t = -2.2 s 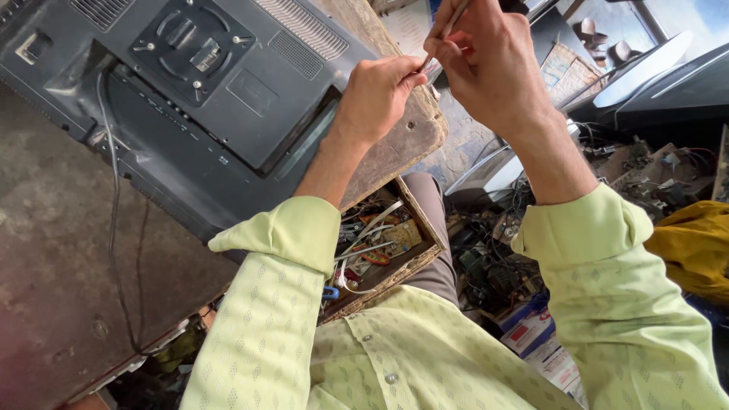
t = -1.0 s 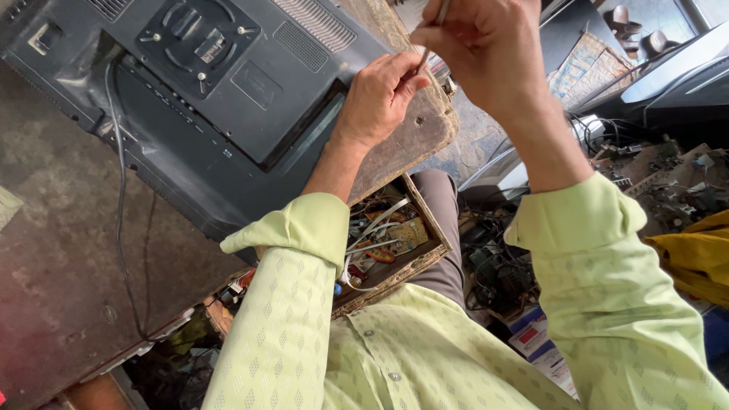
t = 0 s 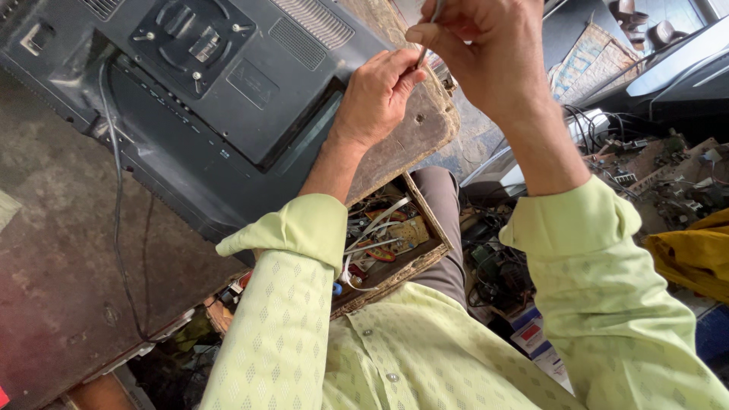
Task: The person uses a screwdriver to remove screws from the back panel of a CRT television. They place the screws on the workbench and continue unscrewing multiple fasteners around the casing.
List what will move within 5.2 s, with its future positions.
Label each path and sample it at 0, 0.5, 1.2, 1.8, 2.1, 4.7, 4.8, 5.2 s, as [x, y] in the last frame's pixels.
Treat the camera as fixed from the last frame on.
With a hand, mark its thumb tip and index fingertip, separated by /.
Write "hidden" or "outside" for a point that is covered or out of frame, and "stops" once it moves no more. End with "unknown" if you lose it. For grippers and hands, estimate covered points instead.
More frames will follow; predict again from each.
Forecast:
long screwdriver with orange-red handle: [436, 14] [440, 14] [482, 0] [231, 234] [288, 240] hidden hidden [544, 117]
dark grey flat television: [190, 80] [190, 80] [189, 78] [233, 74] [226, 79] [195, 141] stops
left hand: [428, 71]/[421, 61] [427, 72]/[424, 60] [394, 104]/[387, 76] [61, 138]/[60, 88] [116, 136]/[122, 125] outside outside outside
right hand: [422, 27]/[431, 30] [428, 27]/[428, 31] [450, 38]/[453, 26] [233, 251]/[260, 233] [300, 243]/[309, 226] unknown

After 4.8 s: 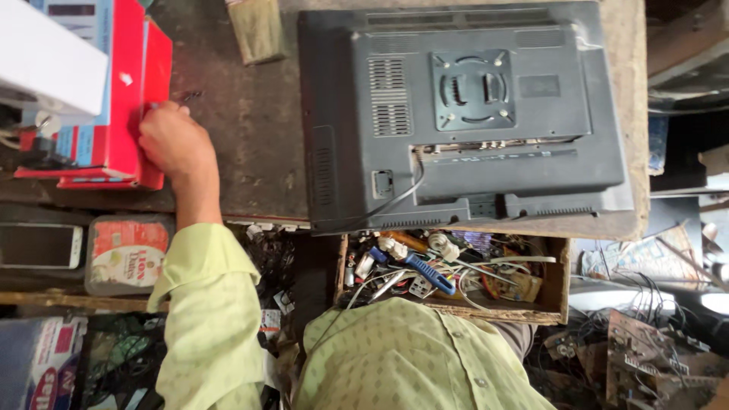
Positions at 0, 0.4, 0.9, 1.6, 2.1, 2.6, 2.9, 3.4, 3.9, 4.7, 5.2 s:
long screwdriver with orange-red handle: hidden [710, 281] outside [689, 296] [625, 272] [593, 238] [559, 222] [423, 189] [372, 180] [344, 168] [336, 169]
small dark screw: hidden hidden hidden [470, 229] [423, 248] [374, 227] [358, 222] [292, 231] [290, 231] [288, 231] hidden
left hand: [180, 96]/[179, 107] [207, 109]/[209, 109] [406, 200]/[411, 188] [459, 226]/[469, 224] [413, 247]/[422, 242] [327, 241]/[317, 236] [340, 245]/[337, 246] [350, 211]/[355, 212] [348, 212]/[355, 208] [350, 213]/[356, 233] [350, 214]/[354, 247]
right hand: outside outside [685, 281]/[690, 278] [618, 273]/[640, 275] [554, 262]/[570, 268] [526, 226]/[548, 237] [492, 208]/[515, 211] [370, 211]/[377, 197] [335, 209]/[337, 197] [313, 206]/[303, 191] [304, 205]/[303, 194]

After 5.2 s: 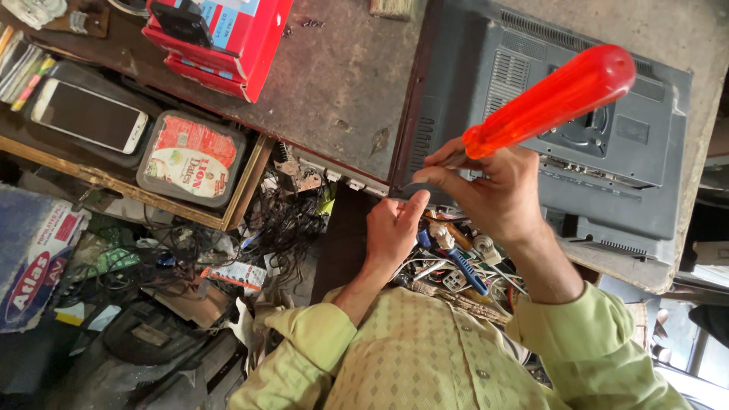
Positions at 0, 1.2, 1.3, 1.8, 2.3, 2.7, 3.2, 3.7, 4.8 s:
long screwdriver with orange-red handle: [480, 141] [523, 173] [516, 168] [505, 158] [490, 148] [687, 303] outside [703, 363] outside
small dark screw: hidden hidden hidden hidden hidden hidden hidden [532, 238] [618, 207]
left hand: [425, 193]/[411, 226] [429, 190]/[418, 217] [428, 189]/[420, 214] [431, 191]/[418, 222] [357, 172]/[346, 180] [327, 16]/[324, 20] [436, 95]/[434, 95] [522, 230]/[529, 226] [505, 167]/[498, 163]
right hand: [428, 166]/[434, 155] [464, 178]/[465, 168] [458, 170]/[460, 165] [448, 176]/[445, 161] [435, 168]/[437, 170] [646, 289]/[656, 289] [717, 359]/[713, 361] [639, 321]/[665, 326] outside

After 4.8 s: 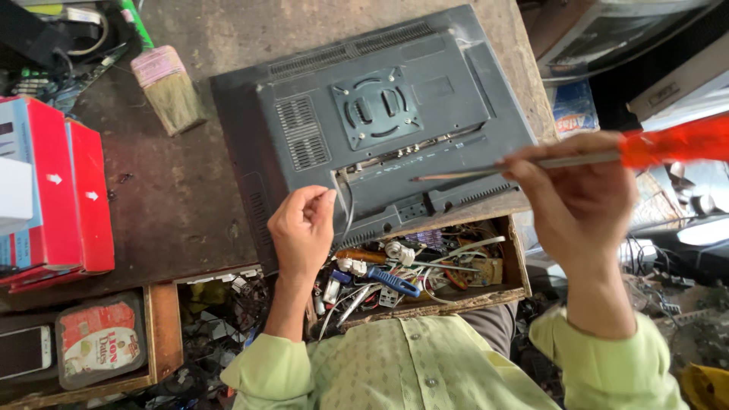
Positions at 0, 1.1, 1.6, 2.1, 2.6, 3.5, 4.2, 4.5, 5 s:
long screwdriver with orange-red handle: [609, 155] [395, 84] [411, 65] [419, 51] [417, 58] [420, 60] [370, 71] [376, 74] [363, 79]
small dark screw: [413, 179] [356, 149] [356, 151] [357, 151] [353, 153] [344, 154] [324, 154] [332, 154] [332, 151]
right hand: [524, 165]/[544, 152] [366, 120]/[368, 111] [374, 111]/[375, 99] [383, 94]/[385, 90] [390, 109]/[385, 95] outside [388, 27]/outside [393, 37]/[403, 18] [380, 45]/[385, 5]

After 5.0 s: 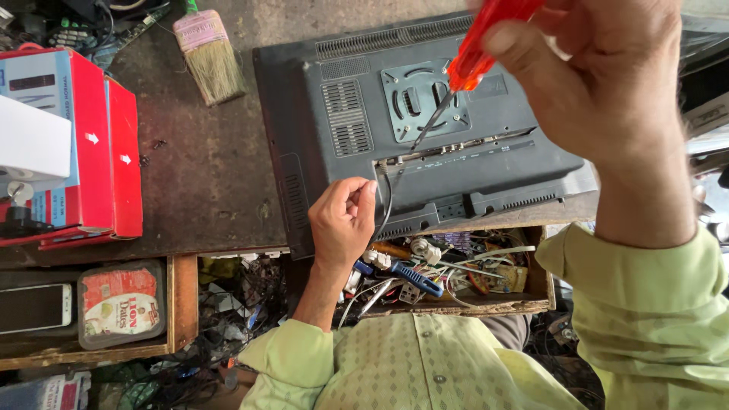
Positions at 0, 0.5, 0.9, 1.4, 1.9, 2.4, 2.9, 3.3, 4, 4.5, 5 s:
long screwdriver with orange-red handle: [461, 76] [496, 51] [520, 58] [662, 250] [679, 284] [662, 284] outside [658, 62] [632, 41] [617, 33] [613, 29]
small dark screw: hidden hidden hidden hidden hidden [438, 228] [531, 167] [520, 128] [517, 130] [512, 131] [510, 131]
left hand: [372, 182]/[366, 183] [267, 186]/[266, 184] [151, 135]/[150, 138] [166, 127]/[166, 126] [409, 214]/[415, 207] [437, 231]/[441, 222] [451, 207]/[444, 191] [449, 208]/[441, 197] stops
right hand: [491, 42]/outside [523, 18]/[513, 12] [473, 94]/[474, 93] [638, 241]/[644, 246] [598, 263]/[624, 266] [573, 263]/[606, 255] [638, 184]/[687, 171] [585, 94]/[621, 68] [554, 82]/[563, 71] [552, 79]/[572, 68] [553, 71]/[569, 66]

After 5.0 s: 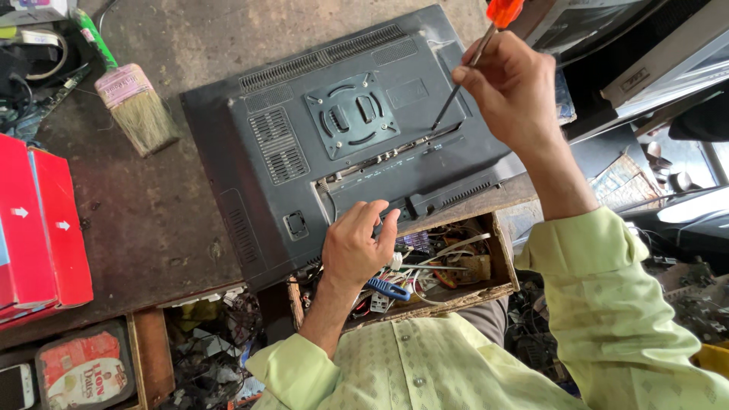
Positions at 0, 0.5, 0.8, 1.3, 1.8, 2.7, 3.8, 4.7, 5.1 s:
long screwdriver with orange-red handle: [498, 22] [490, 55] [470, 78] [568, 149] [593, 214] [571, 221] [562, 238] [614, 178] [536, 183]
small dark screw: hidden hidden hidden hidden hidden [378, 226] [377, 218] [412, 210] hidden
left hand: [396, 212]/[386, 206] [229, 288]/[225, 285] [146, 249]/[137, 248] [99, 190]/[97, 193] [337, 215]/[340, 210] [368, 227]/[372, 221] [364, 224]/[365, 217] [329, 209]/[319, 198] [316, 207]/[308, 203]
right hand: [456, 68]/[469, 61] [467, 76]/[470, 65] [465, 52]/[474, 43] [590, 132]/[585, 139] [525, 211]/[538, 207] [487, 225]/[511, 215] [478, 234]/[503, 222] [529, 190]/[552, 175] [478, 201]/[478, 193]

